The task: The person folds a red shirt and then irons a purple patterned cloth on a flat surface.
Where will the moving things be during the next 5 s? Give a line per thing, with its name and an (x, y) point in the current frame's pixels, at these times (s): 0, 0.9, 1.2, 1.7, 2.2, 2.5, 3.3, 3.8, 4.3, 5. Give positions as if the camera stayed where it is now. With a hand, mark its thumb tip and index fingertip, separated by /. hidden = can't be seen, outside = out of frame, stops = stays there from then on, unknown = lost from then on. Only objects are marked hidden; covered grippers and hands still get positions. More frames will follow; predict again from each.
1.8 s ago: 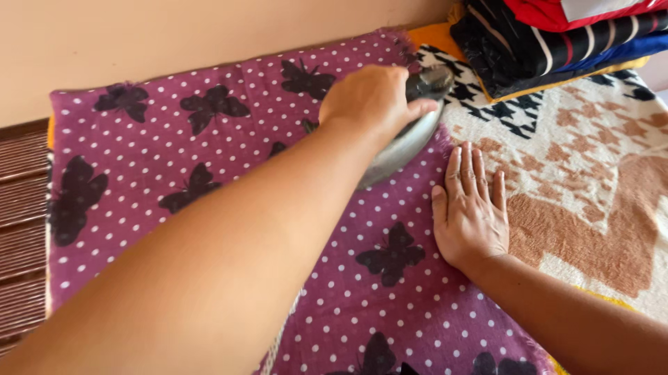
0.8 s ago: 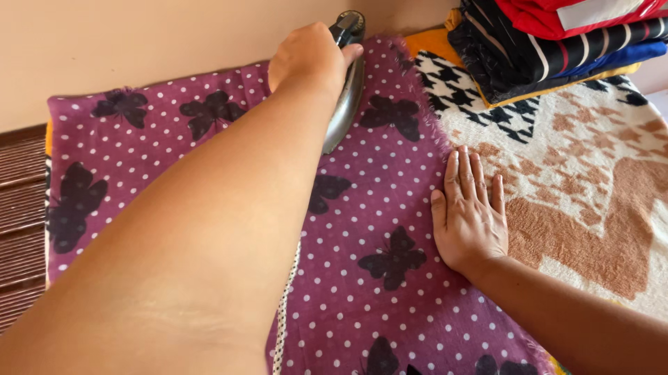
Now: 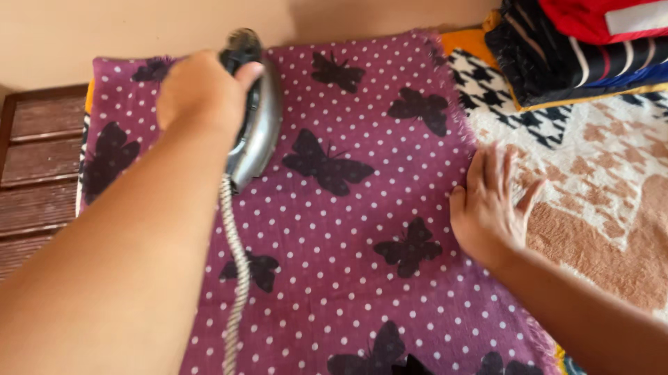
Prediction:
black and silver iron: (248, 117) (153, 129) (320, 155) (104, 191) (146, 147) (141, 145) (197, 178) (165, 116) (114, 135) (98, 151)
left hand: (268, 70)/(231, 71) (156, 72)/(119, 92) (330, 126)/(297, 131) (98, 128)/(60, 152) (95, 98)/(88, 114) (105, 92)/(102, 118) (165, 117)/(139, 135) (136, 64)/(121, 78) (69, 81)/(46, 100) (46, 94)/(26, 116)
right hand: (457, 183)/(483, 139) (384, 152)/(396, 112) (387, 150)/(396, 110) (386, 150)/(396, 111) (310, 207)/(305, 160) (308, 205)/(303, 159) stops

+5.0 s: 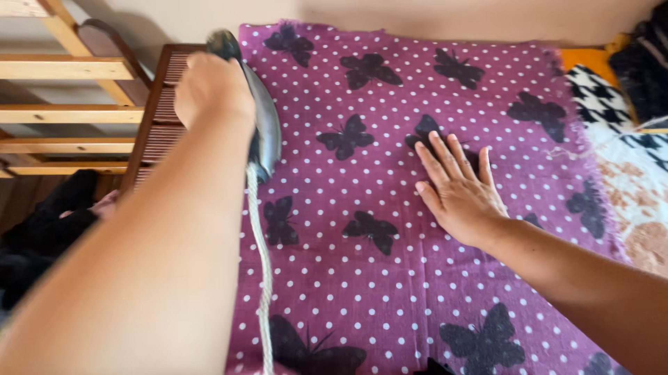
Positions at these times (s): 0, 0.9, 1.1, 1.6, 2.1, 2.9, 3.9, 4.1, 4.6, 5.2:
black and silver iron: (253, 112) (205, 296) (369, 319) (273, 324) (506, 354) (630, 373) (558, 184) (482, 152) (302, 170) (258, 340)
left hand: (235, 58)/(210, 75) (190, 229)/(158, 255) (360, 259)/(320, 268) (266, 254)/(223, 273) (531, 320)/(474, 288) outside/(620, 337) (608, 162)/(573, 162) (522, 124)/(491, 117) (308, 121)/(271, 127) (242, 277)/(202, 295)
right hand: (420, 185)/(422, 143) (496, 282)/(480, 238) (538, 299)/(525, 251) (578, 301)/(569, 255) (618, 305)/(611, 257) (630, 230)/(600, 225) (600, 234)/(635, 204) (593, 234)/(606, 205) (581, 235)/(600, 200) (463, 239)/(470, 183)

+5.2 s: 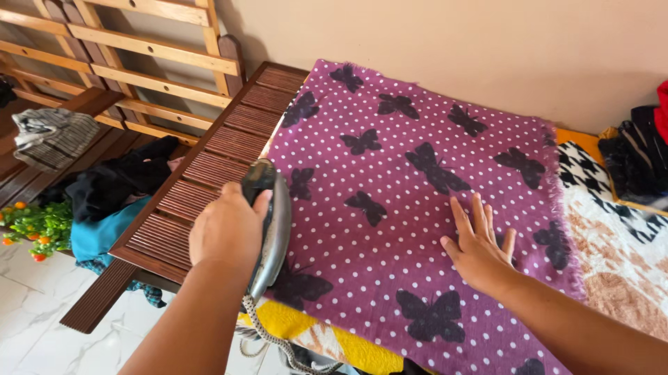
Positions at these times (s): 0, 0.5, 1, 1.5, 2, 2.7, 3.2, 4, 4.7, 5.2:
black and silver iron: (263, 229) (311, 125) (281, 150) (219, 102) (238, 90) (210, 118) (196, 117) stops
purple polka-dot butterfly cloth: (405, 206) (405, 206) (405, 206) (405, 206) (405, 206) (405, 206) (405, 206) (402, 210) (408, 196) (402, 239)
left hand: (265, 189)/(234, 198) (310, 84)/(299, 92) (286, 117)/(270, 126) (214, 95)/(193, 95) (232, 95)/(214, 97) (207, 153)/(187, 155) (220, 175)/(166, 163) (313, 263)/(325, 260) (291, 212)/(308, 214) (257, 273)/(264, 256)
right hand: (437, 240)/(451, 197) (376, 288)/(398, 207) (387, 288)/(403, 206) (314, 229)/(321, 177) (321, 239)/(315, 183) (323, 273)/(315, 206) (331, 310)/(302, 232) (347, 334)/(335, 254) (537, 300)/(519, 287) outside/(542, 359)

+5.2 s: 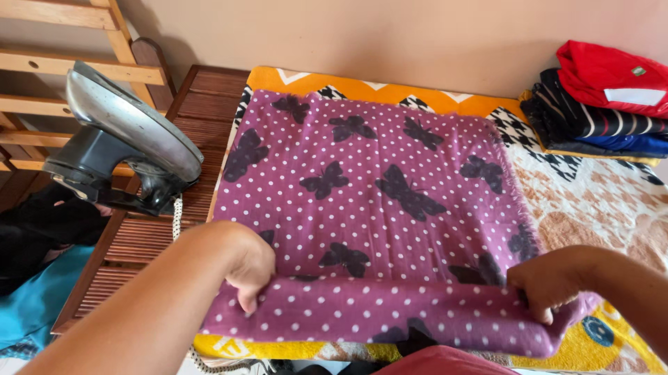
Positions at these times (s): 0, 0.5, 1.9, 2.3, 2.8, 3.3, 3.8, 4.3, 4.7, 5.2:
black and silver iron: (125, 141) (125, 141) (125, 141) (125, 141) (125, 141) (125, 141) (125, 128) (301, 160) (383, 166) (243, 175)
purple polka-dot butterfly cloth: (381, 229) (382, 191) (372, 160) (378, 150) (382, 169) (376, 169) stops
left hand: (244, 309)/(244, 286) (235, 144)/(234, 141) (289, 188)/(270, 159) (246, 180)/(257, 156) (236, 224)/(244, 193) (177, 241)/(104, 222) (130, 171)/(103, 182) (304, 129)/(282, 127) (409, 149)/(379, 153) (239, 137)/(217, 150)
right hand: (545, 316)/(522, 307) (526, 187)/(514, 182) (504, 184)/(522, 204) (517, 183)/(522, 186) (525, 216)/(553, 203) (392, 223)/(394, 179) (390, 223)/(385, 190) (424, 183)/(419, 166) (419, 208)/(420, 175) (411, 196)/(416, 166)

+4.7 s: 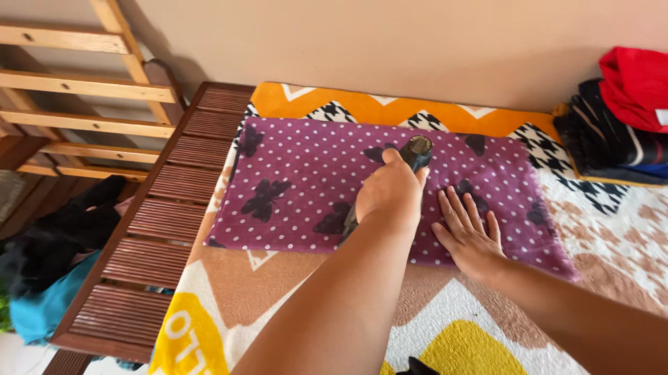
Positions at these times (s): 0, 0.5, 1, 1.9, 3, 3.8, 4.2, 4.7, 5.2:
black and silver iron: (391, 187) (241, 194) (374, 141) (321, 157) (260, 147) (344, 211) (338, 201) (321, 199) (349, 169)
left hand: (422, 169)/(390, 172) (243, 153)/(222, 164) (386, 117)/(364, 124) (328, 126)/(307, 132) (258, 110)/(239, 123) (350, 171)/(329, 186) (347, 173)/(321, 184) (324, 160)/(307, 178) (359, 142)/(334, 151)
right hand: (436, 229)/(440, 193) (428, 216)/(436, 184) (405, 206)/(416, 171) (401, 206)/(404, 172) (400, 210)/(403, 175) (489, 229)/(494, 197) (490, 231)/(495, 199) (490, 227)/(496, 192) (491, 228)/(497, 193)

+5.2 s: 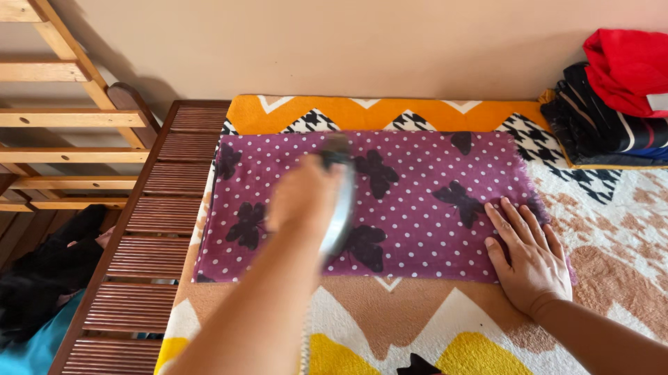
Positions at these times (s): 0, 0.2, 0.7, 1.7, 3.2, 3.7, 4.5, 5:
black and silver iron: (330, 198) (234, 204) (341, 190) (406, 221) (537, 242) (465, 211) (451, 180) (454, 163)
left hand: (337, 167)/(313, 177) (229, 160)/(214, 179) (346, 156)/(323, 155) (422, 204)/(393, 201) (605, 242)/(547, 223) (509, 198)/(461, 188) (486, 160)/(445, 166) (485, 145)/(447, 147)
right hand: (487, 242)/(490, 203) (485, 240)/(488, 202) (487, 239)/(491, 202) (492, 242)/(494, 203) (634, 222)/(622, 220) (563, 221)/(582, 207) (524, 202)/(535, 172) (498, 202)/(509, 173)

